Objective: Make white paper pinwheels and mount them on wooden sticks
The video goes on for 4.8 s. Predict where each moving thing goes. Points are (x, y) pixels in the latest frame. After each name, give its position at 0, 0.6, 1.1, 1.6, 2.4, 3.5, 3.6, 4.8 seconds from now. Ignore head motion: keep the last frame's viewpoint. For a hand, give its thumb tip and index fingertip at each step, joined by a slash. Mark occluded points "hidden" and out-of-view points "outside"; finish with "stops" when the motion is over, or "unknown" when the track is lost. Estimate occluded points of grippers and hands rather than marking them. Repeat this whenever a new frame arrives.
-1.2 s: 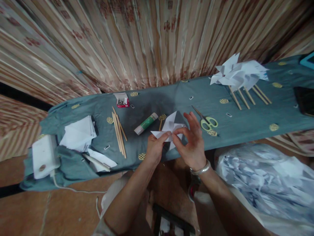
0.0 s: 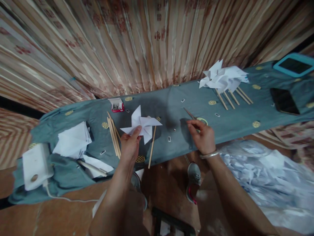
white paper pinwheel: (141, 126) (143, 128) (150, 129) (155, 130) (164, 133) (164, 134) (164, 134) (168, 138)
left hand: (144, 126)/(140, 125) (145, 128)/(142, 127) (150, 129)/(148, 128) (155, 131)/(153, 129) (166, 133)/(164, 139) (167, 135)/(165, 137) (167, 135)/(165, 137) (170, 140)/(167, 140)
right hand: (188, 125)/(186, 123) (171, 133)/(170, 135) (176, 133)/(174, 133) (175, 137)/(173, 140) (168, 139)/(168, 140) stops

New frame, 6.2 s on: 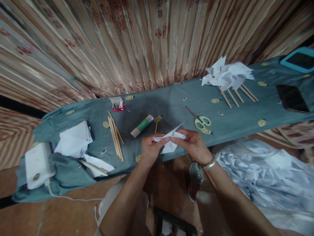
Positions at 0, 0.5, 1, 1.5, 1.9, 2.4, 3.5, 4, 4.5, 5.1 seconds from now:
white paper pinwheel: (170, 138) (170, 137) (168, 137) (168, 138) (176, 141) (174, 148) (180, 148) (180, 148) (184, 147) (177, 142)
wooden stick: (156, 128) (156, 128) (156, 128) (156, 128) (154, 145) (167, 135) (185, 138) (186, 138) (175, 153) (163, 170)
left hand: (170, 138)/(168, 137) (170, 138)/(167, 138) (170, 138)/(166, 135) (171, 140)/(165, 135) (157, 132)/(157, 128) (169, 135)/(167, 133) (177, 145)/(175, 154) (177, 145)/(175, 154) (178, 149)/(173, 157) (174, 149)/(172, 156)
right hand: (170, 141)/(171, 140) (170, 140)/(172, 140) (172, 142)/(173, 141) (169, 140)/(168, 141) (178, 143)/(177, 142) (176, 149)/(174, 149) (190, 151)/(184, 144) (191, 151)/(185, 144) (188, 146)/(187, 146) (178, 141)/(176, 142)

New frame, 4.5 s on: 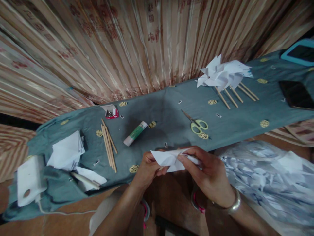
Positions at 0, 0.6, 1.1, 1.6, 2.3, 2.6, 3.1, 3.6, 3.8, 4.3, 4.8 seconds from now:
white paper pinwheel: (175, 159) (170, 151) (160, 155) (154, 164) (155, 162) stops
wooden stick: (164, 167) (152, 185) (154, 196) (154, 206) (164, 199) (165, 199) (166, 197) (170, 192) (171, 192) (172, 192) (174, 192)
left hand: (171, 160)/(165, 168) (167, 159)/(166, 167) (162, 171)/(162, 164) (158, 182)/(159, 175) (162, 182)/(164, 176) (163, 182)/(165, 176) (163, 181)/(165, 177) (164, 179)/(166, 175) (165, 180)/(167, 175) stops
right hand: (180, 158)/(179, 158) (170, 151)/(170, 151) (160, 156)/(163, 154) (157, 162)/(161, 161) (158, 161)/(160, 160) (158, 161)/(160, 160) (158, 161)/(161, 160) (156, 163)/(159, 161) stops

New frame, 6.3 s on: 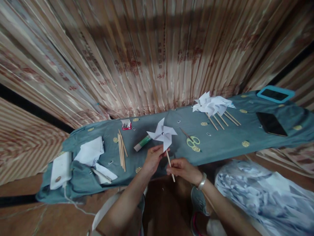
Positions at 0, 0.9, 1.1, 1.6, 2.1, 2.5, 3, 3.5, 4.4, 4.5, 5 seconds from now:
white paper pinwheel: (162, 134) (176, 128) (183, 133) (179, 131) (179, 130) (180, 133) (182, 134) (178, 131) (181, 133) (183, 134) (181, 132)
wooden stick: (169, 159) (175, 151) (178, 157) (176, 154) (176, 154) (177, 157) (177, 157) (175, 154) (177, 156) (178, 158) (177, 155)
small metal thumbtack: (162, 134) (176, 128) (183, 133) (179, 131) (179, 131) (180, 133) (182, 134) (178, 131) (181, 133) (183, 134) (181, 132)
left hand: (168, 147)/(168, 147) (177, 151)/(175, 151) (181, 157)/(179, 155) (179, 155)/(176, 153) (179, 154)/(177, 153) (180, 157)/(177, 155) (181, 157)/(177, 156) (178, 155)/(175, 154) (180, 157)/(177, 156) (181, 158)/(178, 157) (180, 156)/(177, 155)
right hand: (165, 172)/(168, 174) (193, 142)/(193, 149) (200, 137)/(199, 138) (188, 142)/(189, 145) (177, 147)/(180, 149) (204, 135)/(201, 140) (195, 138)/(195, 141) (185, 143)/(186, 147) (201, 135)/(201, 140) (198, 137)/(198, 137) (191, 141)/(192, 145)

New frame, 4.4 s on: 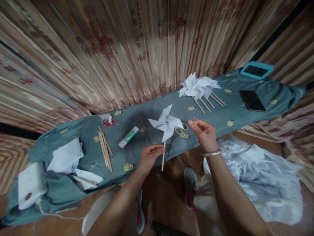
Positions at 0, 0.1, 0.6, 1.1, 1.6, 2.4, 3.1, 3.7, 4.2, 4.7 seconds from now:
white paper pinwheel: (167, 123) (169, 124) (166, 121) (165, 121) (165, 122) (165, 122) (164, 122) (160, 120) (166, 123) (162, 121)
small metal thumbtack: (167, 123) (169, 124) (167, 121) (165, 121) (165, 122) (166, 122) (164, 121) (161, 120) (166, 123) (162, 121)
right hand: (187, 123)/(187, 127) (184, 124)/(185, 125) (177, 130)/(179, 133) (167, 136)/(171, 141) (184, 126)/(185, 135) (176, 131)/(178, 134) (165, 138)/(169, 142) (177, 130)/(179, 138) (179, 128)/(180, 129) (169, 134)/(173, 138)

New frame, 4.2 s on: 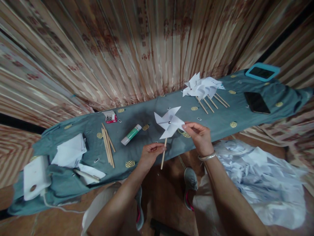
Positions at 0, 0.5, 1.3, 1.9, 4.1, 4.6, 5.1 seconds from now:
white paper pinwheel: (169, 122) (165, 120) (164, 116) (150, 112) (176, 95) stops
wooden stick: (165, 147) (164, 144) (163, 142) (162, 136) (185, 108) stops
small metal thumbtack: (169, 122) (166, 120) (164, 116) (151, 112) hidden hidden hidden
left hand: (168, 148)/(165, 146) (167, 145)/(164, 143) (166, 142)/(164, 141) (162, 138)/(162, 136) unknown
right hand: (182, 127)/(183, 128) (172, 132)/(176, 137) (165, 136)/(167, 141) (166, 143)/(169, 147) (153, 139)/(153, 134) stops

